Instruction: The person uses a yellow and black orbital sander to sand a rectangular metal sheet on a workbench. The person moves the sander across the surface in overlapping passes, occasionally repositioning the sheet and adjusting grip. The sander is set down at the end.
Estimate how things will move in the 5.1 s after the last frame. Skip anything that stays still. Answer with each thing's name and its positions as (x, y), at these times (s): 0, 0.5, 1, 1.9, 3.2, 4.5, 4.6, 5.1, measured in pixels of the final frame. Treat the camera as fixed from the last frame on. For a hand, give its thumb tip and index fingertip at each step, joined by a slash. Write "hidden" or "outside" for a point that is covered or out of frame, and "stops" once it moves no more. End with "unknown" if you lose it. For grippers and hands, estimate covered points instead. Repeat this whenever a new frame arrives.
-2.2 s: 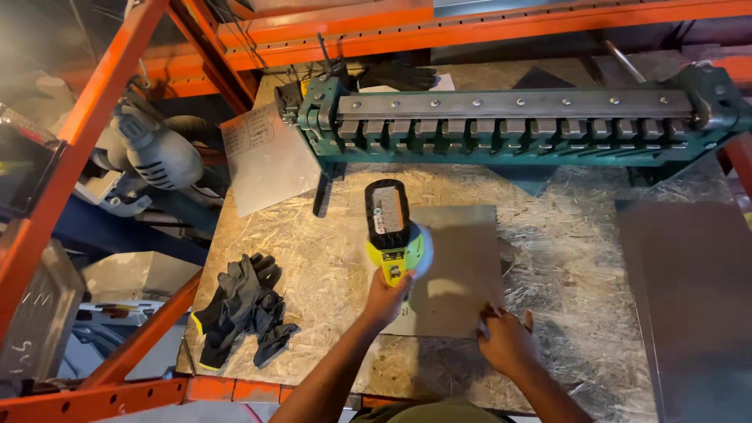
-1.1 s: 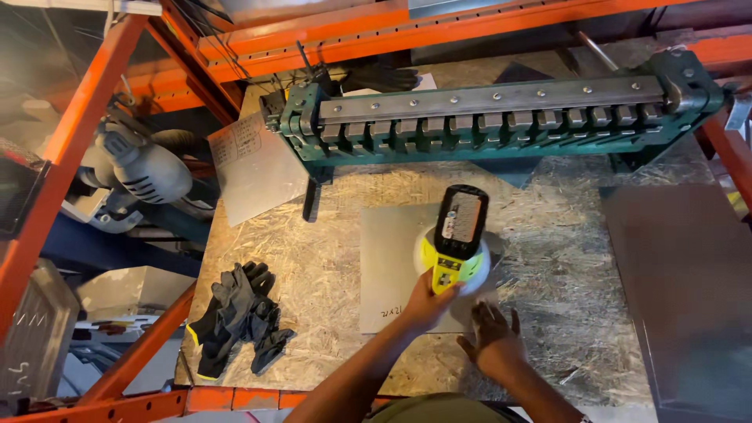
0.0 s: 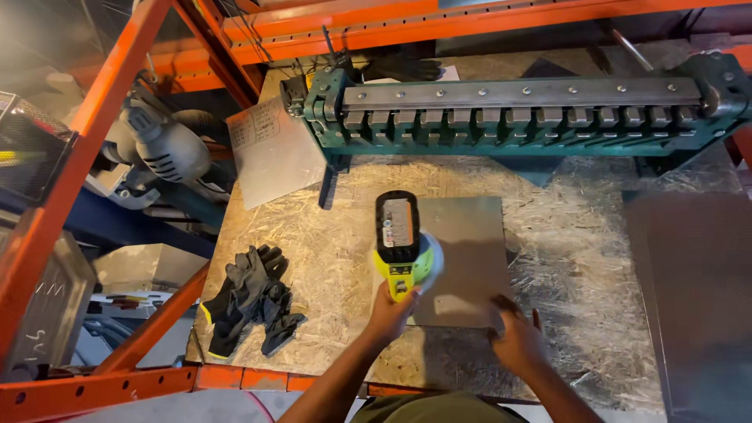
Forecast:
yellow and black orbital sander: (401, 244) (469, 241) (482, 260) (382, 264) (495, 280) (385, 289) (380, 288) (388, 247)
left hand: (421, 289)/(417, 292) (480, 289)/(483, 279) (482, 310)/(485, 300) (402, 314)/(398, 318) (496, 335)/(496, 328) (396, 343)/(390, 340) (392, 340)/(388, 338) (402, 293)/(399, 293)
right hand: (490, 331)/(494, 297) (530, 333)/(538, 303) (539, 319)/(541, 297) (498, 314)/(493, 294) (558, 319)/(554, 305) (510, 317)/(500, 299) (506, 322)/(495, 301) (477, 338)/(475, 310)

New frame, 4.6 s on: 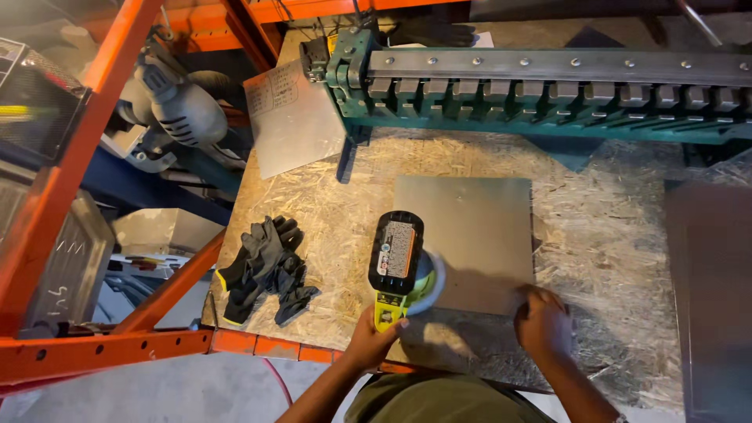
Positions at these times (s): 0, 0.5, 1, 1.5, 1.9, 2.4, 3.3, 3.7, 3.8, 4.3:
yellow and black orbital sander: (398, 268) (410, 227) (419, 169) (443, 185) (423, 196) (419, 177) (411, 272) (415, 273) (423, 266) (439, 209)
left hand: (409, 322)/(404, 319) (421, 275)/(418, 275) (436, 205)/(431, 208) (456, 229)/(455, 222) (439, 238)/(439, 234) (434, 216)/(431, 218) (428, 327)/(418, 328) (436, 329)/(426, 331) (442, 322)/(431, 323) (457, 253)/(454, 248)
right hand: (527, 311)/(517, 288) (494, 325)/(494, 296) (486, 323)/(490, 300) (487, 327)/(494, 303) (487, 329)/(492, 297) (486, 326)/(491, 303) (498, 329)/(492, 297) stops

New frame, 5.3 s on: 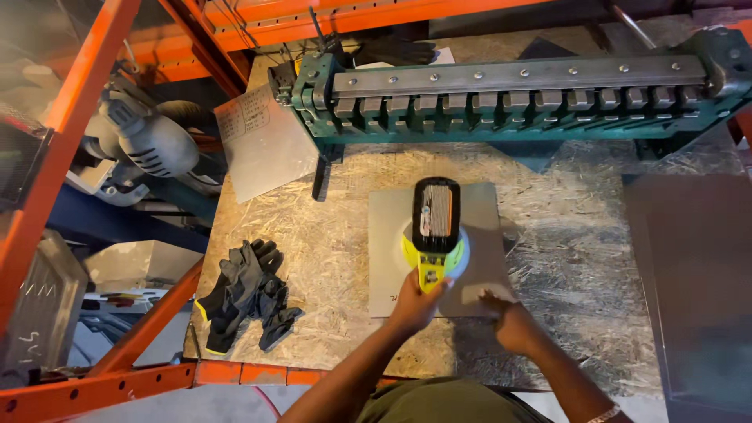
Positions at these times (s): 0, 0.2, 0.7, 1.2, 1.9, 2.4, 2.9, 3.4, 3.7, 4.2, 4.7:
yellow and black orbital sander: (435, 233) (433, 251) (431, 275) (430, 263) (437, 284) (499, 271) (490, 203) (456, 189) (458, 218) (462, 272) (499, 261)
left hand: (451, 280)/(448, 282) (447, 304)/(446, 305) (447, 342)/(434, 325) (367, 272)/(379, 246) (371, 274)/(385, 247) (372, 281)/(386, 247) stops
right hand: (492, 324)/(480, 291) (507, 309)/(492, 290) (431, 327)/(428, 312) (444, 302)/(447, 306) (465, 324)/(459, 328) (520, 309)/(518, 326) (500, 223)/(500, 243) (465, 209)/(470, 229) (484, 245)/(478, 255) (481, 317)/(486, 332) (517, 298)/(515, 318)

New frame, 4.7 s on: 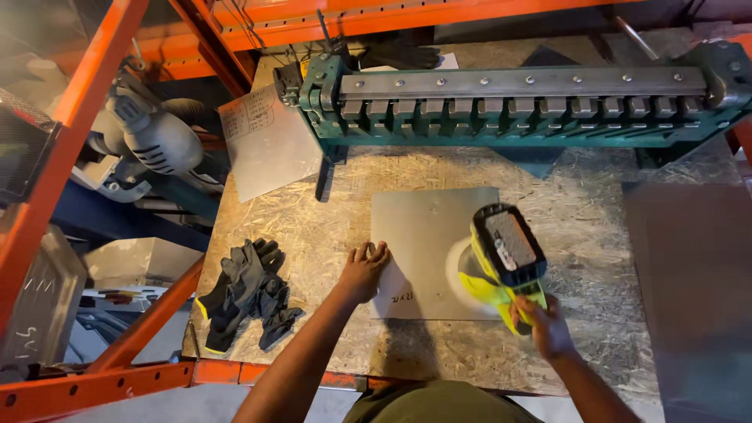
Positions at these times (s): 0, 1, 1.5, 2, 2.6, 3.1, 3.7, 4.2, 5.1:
yellow and black orbital sander: (502, 263) (446, 194) (386, 187) (418, 197) (503, 193) (469, 210) (385, 189) (389, 210) (492, 212)
left hand: (374, 283)/(388, 248) (374, 287)/(387, 253) (370, 260)/(365, 254) (372, 268)/(370, 259) (372, 276)/(378, 252) (371, 279)/(378, 255) (361, 268)/(356, 236) (365, 273)/(343, 237) (367, 275)/(366, 244)
right hand: (520, 300)/(517, 320) (447, 213)/(453, 231) (388, 203)/(399, 225) (422, 215)/(432, 236) (506, 213)/(502, 235) (473, 231)/(477, 246) (389, 208)/(401, 227) (397, 231)/(408, 251) (500, 236)/(500, 254)

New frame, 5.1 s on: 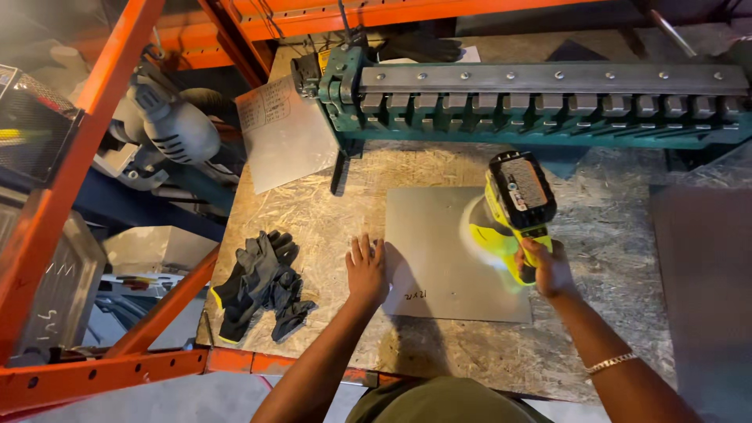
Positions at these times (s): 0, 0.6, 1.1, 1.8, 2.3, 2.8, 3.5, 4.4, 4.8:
yellow and black orbital sander: (513, 211) (496, 237) (416, 226) (456, 230) (517, 232) (532, 260) (423, 267) (412, 287) (478, 285)
left hand: (383, 271)/(382, 240) (386, 286)/(372, 238) (379, 271)/(355, 236) (387, 285)/(375, 240) (389, 269)/(404, 233) (387, 240)/(403, 230) (379, 239)/(393, 225) (385, 233)/(399, 223) (381, 242)/(404, 230)
right hand: (521, 237)/(520, 255) (506, 262)/(510, 275) (424, 250)/(436, 275) (467, 258)/(476, 275) (528, 261)/(529, 276) (548, 294)/(550, 310) (443, 291)/(448, 291) (447, 315)/(453, 300) (507, 320)/(507, 310)

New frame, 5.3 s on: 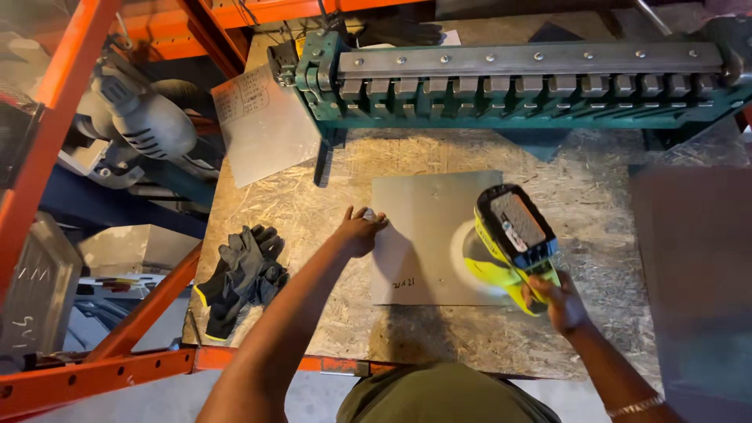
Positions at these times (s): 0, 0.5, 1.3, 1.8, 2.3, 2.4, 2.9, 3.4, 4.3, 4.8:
yellow and black orbital sander: (509, 246) (507, 184) (476, 200) (465, 267) (441, 232) (445, 221) (449, 183) (408, 175) (401, 173) (400, 174)
left hand: (367, 237)/(386, 222) (375, 244)/(387, 221) (374, 242)/(386, 220) (372, 239)/(387, 218) (370, 242)/(386, 220) (371, 244)/(386, 221) (380, 247)/(387, 221) (428, 289)/(418, 270) (424, 203)/(416, 200) (423, 208)/(405, 208)
right hand: (527, 278)/(523, 292) (515, 206)/(511, 228) (484, 225)/(491, 240) (488, 308)/(490, 322) (456, 264)/(464, 269) (455, 249)/(464, 254) (453, 201)/(458, 223) (414, 198)/(423, 206) (441, 204)/(445, 201) (472, 288)/(480, 245)

